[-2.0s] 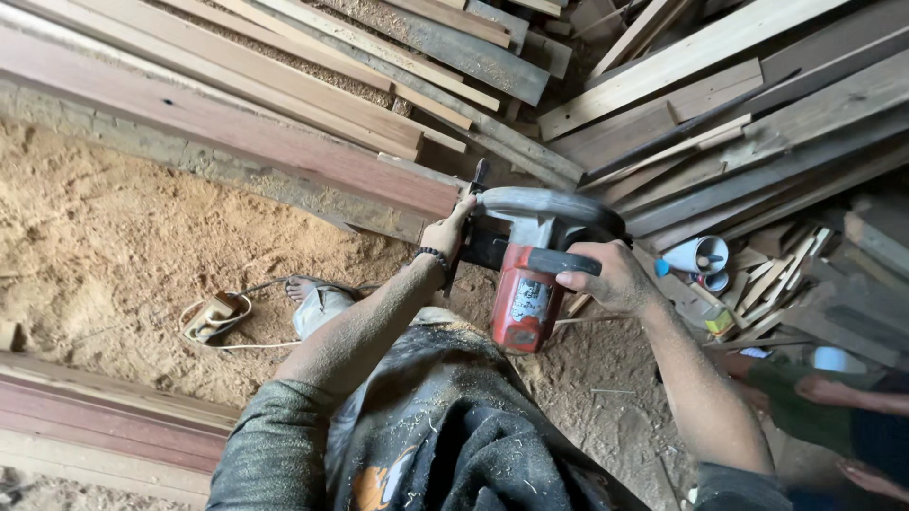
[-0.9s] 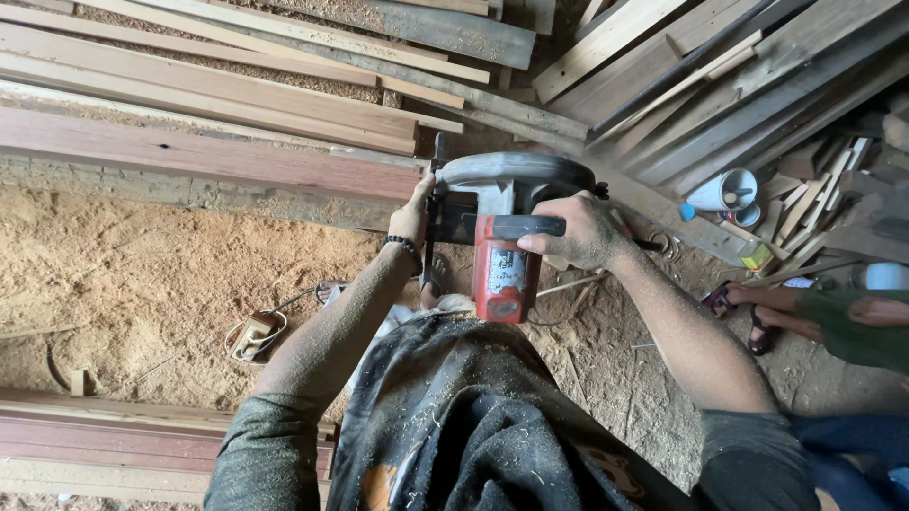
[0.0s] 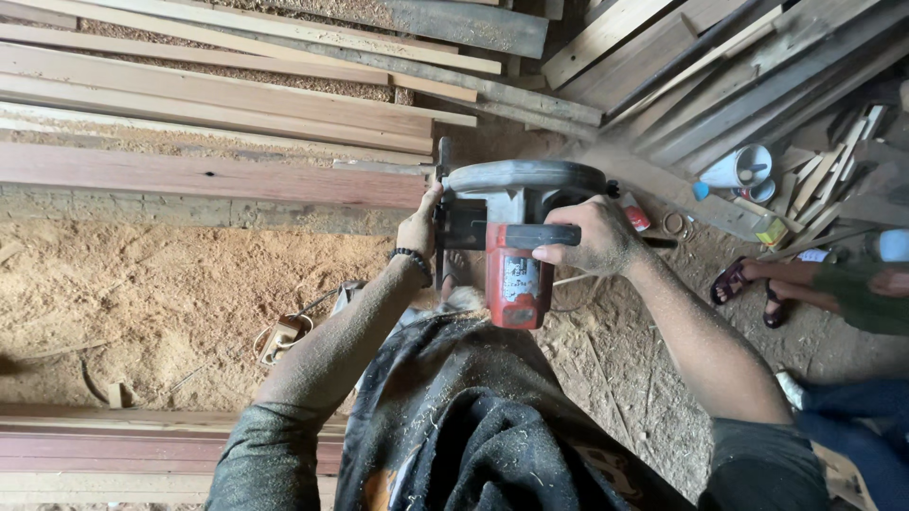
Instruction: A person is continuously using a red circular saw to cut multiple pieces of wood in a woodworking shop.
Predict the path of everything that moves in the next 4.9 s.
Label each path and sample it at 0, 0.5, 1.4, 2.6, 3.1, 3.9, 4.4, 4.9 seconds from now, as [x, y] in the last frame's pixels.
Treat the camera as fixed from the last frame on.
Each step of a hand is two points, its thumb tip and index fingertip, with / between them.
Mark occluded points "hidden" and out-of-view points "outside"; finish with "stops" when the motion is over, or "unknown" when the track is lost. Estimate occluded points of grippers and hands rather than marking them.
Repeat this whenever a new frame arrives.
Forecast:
red and grey circular saw: [520, 227] [497, 227] [462, 226] [406, 222] [388, 221] [351, 219] [328, 219] [278, 211]
left hand: [452, 191]/[445, 219] [431, 189]/[431, 214] [394, 190]/[396, 217] [333, 187]/[342, 217] [309, 188]/[322, 219] [278, 181]/[301, 210] [257, 183]/[282, 213] [180, 149]/[233, 196]
right hand: [540, 261]/[549, 249] [518, 266]/[529, 253] [479, 266]/[493, 253] [416, 260]/[434, 247] [398, 257]/[419, 246] [354, 256]/[376, 246] [319, 255]/[346, 245] [287, 258]/[312, 245]

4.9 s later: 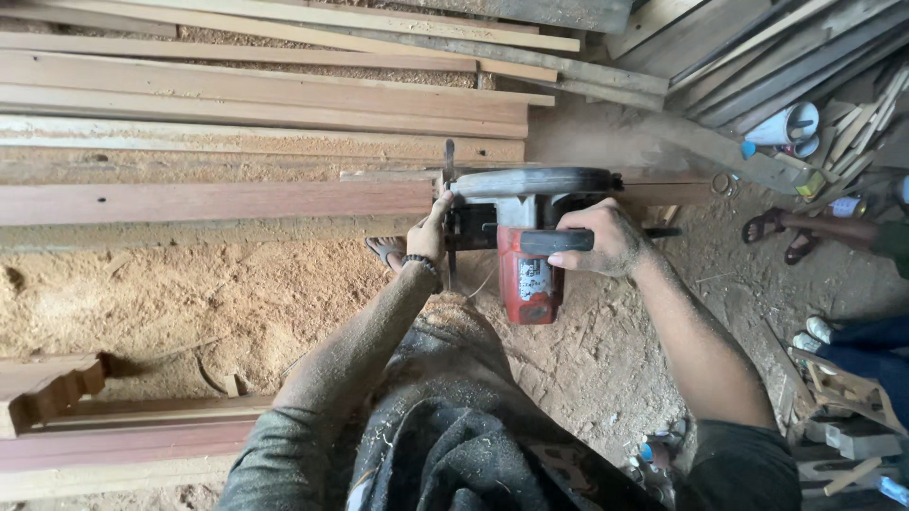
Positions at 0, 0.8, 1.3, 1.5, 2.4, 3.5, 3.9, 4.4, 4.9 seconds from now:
red and grey circular saw: [528, 229] [490, 236] [479, 234] [480, 232] [453, 235] [393, 238] [371, 238] [347, 238] [325, 239]
left hand: [459, 184]/[449, 213] [417, 205]/[411, 222] [407, 203]/[410, 224] [410, 200]/[413, 222] [383, 204]/[385, 227] [323, 209]/[336, 229] [295, 206]/[317, 230] [278, 207]/[299, 229] [253, 203]/[286, 227]
right hand: [552, 269]/[561, 255] [509, 276]/[520, 263] [505, 271]/[508, 258] [503, 271]/[504, 255] [472, 268]/[489, 259] [411, 272]/[431, 263] [391, 273]/[412, 261] [361, 275]/[381, 263] [339, 275]/[364, 265]

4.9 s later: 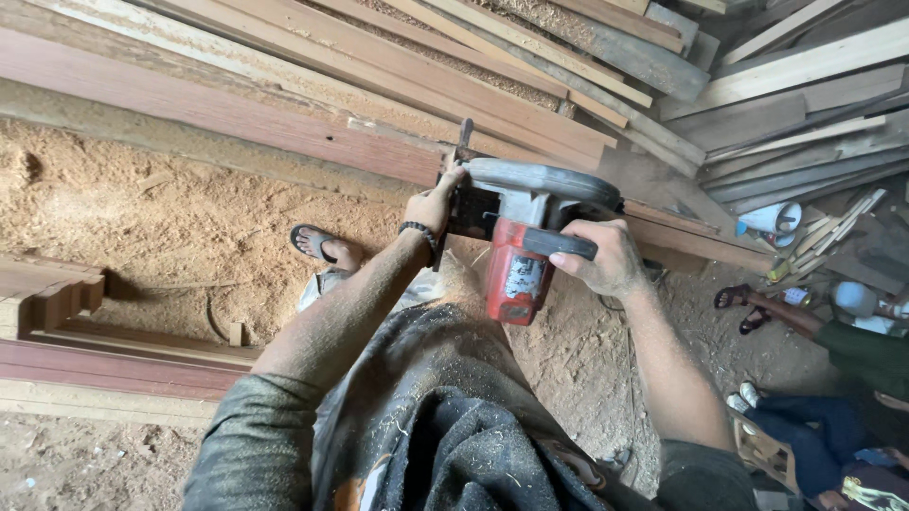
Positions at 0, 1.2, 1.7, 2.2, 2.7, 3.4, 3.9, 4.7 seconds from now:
red and grey circular saw: [528, 224] [504, 222] [498, 218] [480, 215] [456, 210] [420, 202] [389, 196] [355, 185]
left hand: [478, 176]/[462, 200] [449, 172]/[437, 200] [442, 171]/[433, 200] [421, 163]/[414, 193] [397, 154]/[391, 185] [354, 144]/[353, 178] [322, 136]/[325, 170] [279, 125]/[293, 162]
right hand: [552, 260]/[562, 256] [531, 261]/[542, 254] [525, 258]/[536, 253] [503, 253]/[515, 251] [478, 252]/[492, 244] [435, 243]/[455, 238] [402, 237]/[425, 232] [367, 220]/[391, 220]

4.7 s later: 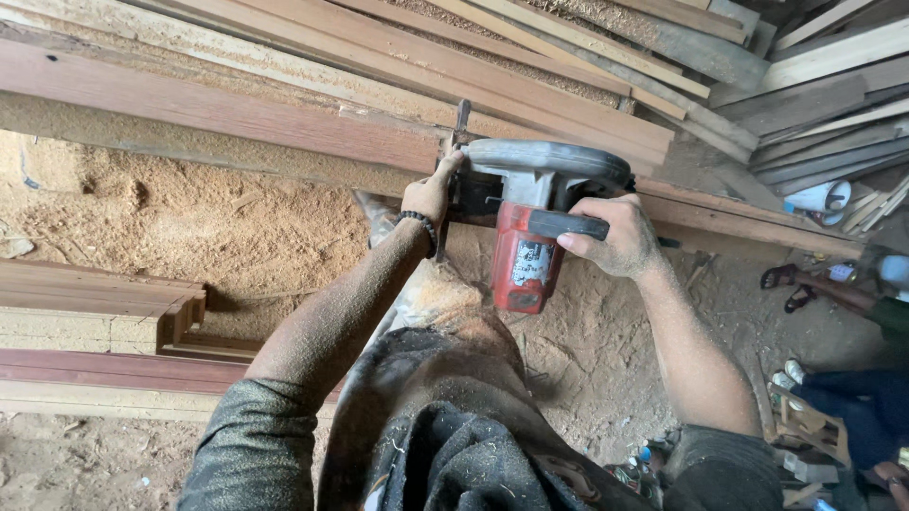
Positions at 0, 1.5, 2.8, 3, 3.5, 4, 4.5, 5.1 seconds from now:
red and grey circular saw: [534, 210] [473, 202] [402, 188] [390, 187] [368, 186] [344, 179] [321, 175] [285, 168]
left hand: [468, 162]/[451, 188] [405, 154]/[400, 184] [327, 134]/[334, 172] [315, 132]/[323, 170] [291, 128]/[301, 165] [269, 123]/[287, 161] [254, 121]/[273, 158] [213, 113]/[239, 152]
right hand: [562, 243]/[573, 240] [497, 244]/[510, 235] [425, 238]/[445, 226] [410, 235]/[433, 225] [380, 232]/[404, 220] [353, 225]/[379, 215] [322, 219]/[351, 211] [281, 212]/[315, 204]

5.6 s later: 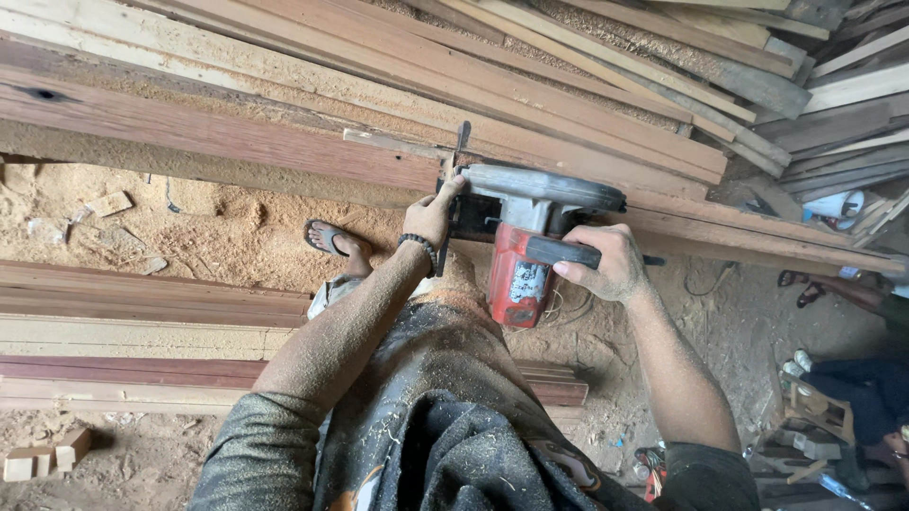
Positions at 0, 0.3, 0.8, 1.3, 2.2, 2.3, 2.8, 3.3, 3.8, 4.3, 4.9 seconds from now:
red and grey circular saw: [528, 230] [519, 229] [498, 225] [477, 221] [436, 214] [431, 213] [406, 208] [384, 205] [361, 200] [338, 198] [313, 197]
left hand: [467, 187]/[452, 206] [454, 185]/[440, 206] [433, 183]/[427, 206] [414, 179]/[410, 205] [369, 168]/[368, 195] [365, 168]/[366, 193] [336, 160]/[340, 186] [315, 153]/[320, 180] [278, 141]/[290, 175] [257, 143]/[276, 177] [229, 145]/[249, 177]
right hand: [557, 274]/[565, 263] [546, 270]/[554, 261] [525, 270]/[534, 257] [503, 265]/[513, 255] [457, 260]/[474, 249] [451, 260]/[469, 248] [427, 254]/[447, 243] [402, 249]/[424, 240] [378, 247]/[400, 237] [356, 250]/[377, 237] [326, 253]/[349, 237]

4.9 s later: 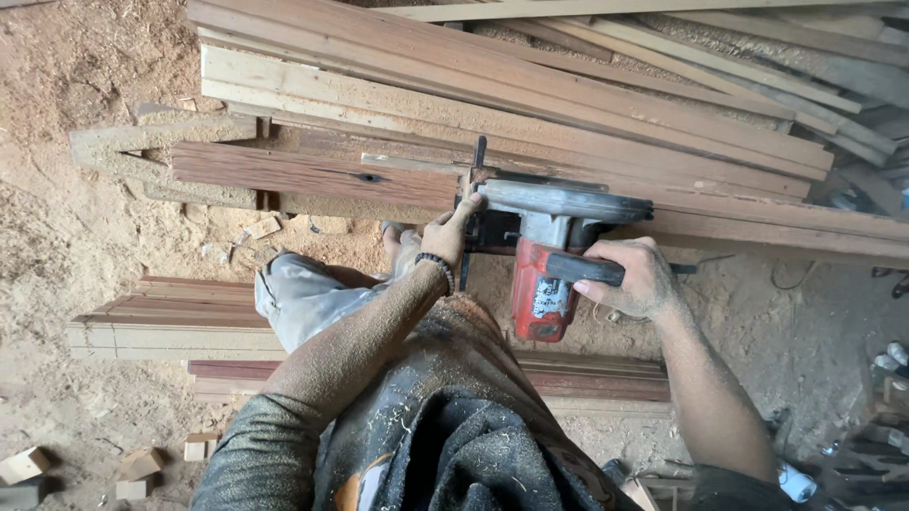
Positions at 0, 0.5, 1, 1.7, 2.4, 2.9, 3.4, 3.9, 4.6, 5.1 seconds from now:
red and grey circular saw: [550, 244] [532, 246] [514, 242] [489, 241] [464, 237] [446, 236] [426, 233] [405, 234] [368, 231] [351, 230]
left hand: [482, 205]/[466, 223] [463, 203]/[445, 221] [445, 196]/[430, 212] [416, 192]/[406, 212] [397, 187]/[392, 206] [372, 190]/[371, 207] [352, 185]/[352, 203] [327, 182]/[328, 203] [291, 180]/[290, 210] [274, 182]/[280, 212]
right hand: [579, 293]/[588, 278] [555, 294]/[565, 279] [536, 290]/[549, 274] [504, 287]/[521, 271] [479, 287]/[495, 271] [458, 287]/[477, 271] [437, 287]/[456, 268] [410, 285]/[431, 268] [359, 290]/[385, 268] [342, 292]/[368, 268]

